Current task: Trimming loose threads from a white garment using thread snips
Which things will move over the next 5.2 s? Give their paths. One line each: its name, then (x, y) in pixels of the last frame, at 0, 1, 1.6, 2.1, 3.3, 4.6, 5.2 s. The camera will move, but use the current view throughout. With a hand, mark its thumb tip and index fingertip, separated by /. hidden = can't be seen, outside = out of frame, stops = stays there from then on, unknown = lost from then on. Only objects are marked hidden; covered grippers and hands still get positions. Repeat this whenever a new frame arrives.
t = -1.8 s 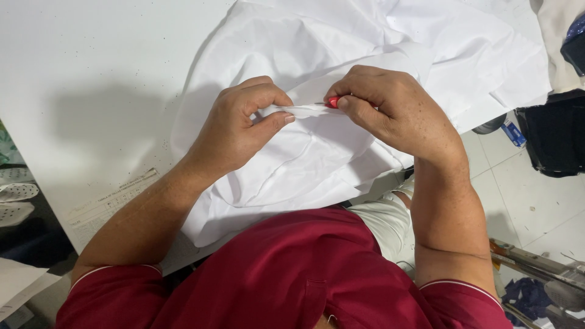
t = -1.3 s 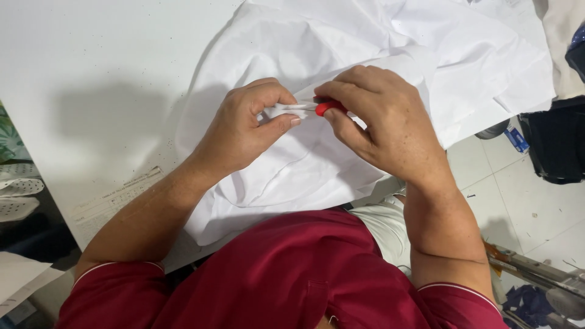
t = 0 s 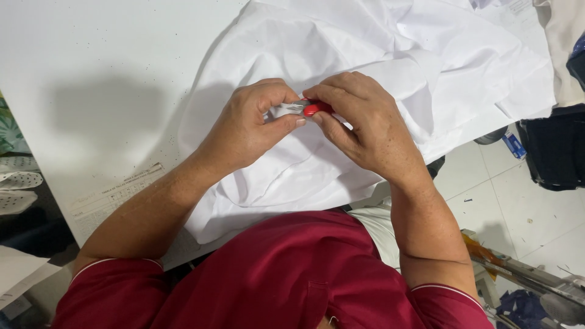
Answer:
white garment: (346, 99) (361, 102) (359, 100) (360, 100) (363, 100) (356, 101) (357, 101)
red thread snips: (314, 108) (355, 107) (343, 109) (347, 107) (351, 119) (317, 129) (318, 127)
left hand: (303, 118)/(306, 114) (304, 116)/(305, 115) (302, 117)/(304, 114) (303, 117)/(304, 116) (297, 110)/(294, 114) (285, 104)/(283, 125) (287, 106)/(278, 127)
right hand: (316, 109)/(306, 95) (360, 104)/(343, 98) (347, 104)/(331, 104) (353, 102)/(336, 100) (333, 124)/(337, 90) (311, 134)/(307, 124) (310, 132)/(305, 123)

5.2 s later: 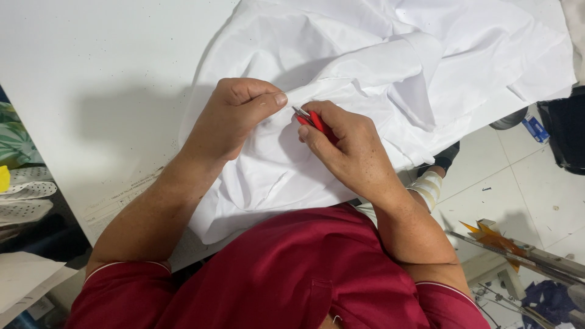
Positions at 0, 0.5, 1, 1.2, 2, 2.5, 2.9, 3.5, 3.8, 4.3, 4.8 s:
red thread snips: (314, 122) (317, 117) (314, 119) (316, 123) (331, 113) (325, 118) (323, 116) (318, 116) (316, 113) (316, 116) (317, 118)
left hand: (281, 102)/(274, 124) (290, 113)/(292, 119) (289, 111)/(290, 116) (288, 111)/(289, 116) (286, 109)/(291, 114) (287, 96)/(288, 115) (285, 98)/(271, 125) (289, 96)/(271, 126) (288, 99)/(278, 125) (285, 97)/(281, 121) (291, 102)/(288, 126)
right hand: (306, 128)/(301, 119) (301, 121)/(304, 112) (305, 123)/(308, 103) (306, 123)/(308, 100) (323, 115)/(324, 90) (312, 124)/(309, 100) (312, 122)/(307, 100) (306, 120)/(301, 99) (307, 118)/(306, 97) stops

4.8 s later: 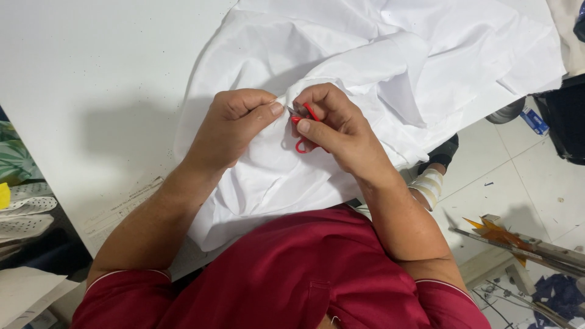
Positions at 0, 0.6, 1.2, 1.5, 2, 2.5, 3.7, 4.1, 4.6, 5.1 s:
red thread snips: (305, 122) (311, 121) (320, 114) (322, 110) (311, 119) (312, 118) (310, 118) (308, 119) (305, 119) (302, 117)
left hand: (280, 108)/(277, 131) (279, 109)/(281, 126) (284, 108)/(285, 112) (278, 100)/(282, 110) (278, 101)/(276, 121) (280, 102)/(279, 121) stops
right hand: (298, 124)/(294, 103) (305, 118)/(301, 99) (314, 116)/(309, 97) (308, 113)/(301, 92) (299, 123)/(293, 105) (299, 121)/(293, 103) (299, 120)/(291, 103) (295, 124)/(286, 106) (295, 124)/(286, 104) (290, 129)/(295, 103)

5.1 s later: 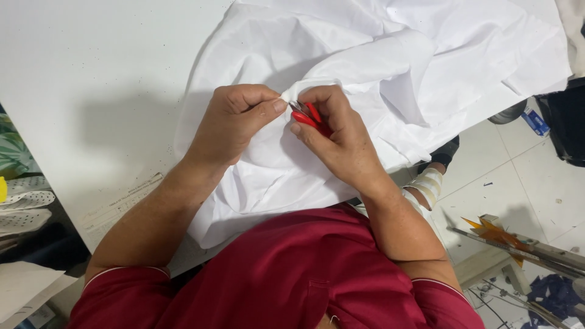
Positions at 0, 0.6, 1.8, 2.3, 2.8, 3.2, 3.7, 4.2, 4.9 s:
white garment: (349, 91) (353, 93) (342, 91) (342, 74) (331, 84) (356, 90) (350, 99) (336, 104) (342, 103)
red thread snips: (306, 115) (304, 115) (357, 110) (374, 39) outside (371, 112) (411, 98) (406, 98) (322, 139)
left hand: (286, 102)/(287, 120) (283, 103)/(284, 123) (272, 91)/(278, 105) (276, 96)/(282, 99) (259, 103)/(271, 93) (261, 106)/(265, 109) (264, 113)/(269, 123) (286, 130)/(288, 132) (293, 121)/(299, 131)
right hand: (294, 127)/(300, 100) (299, 121)/(295, 96) (327, 107)/(324, 106) unknown

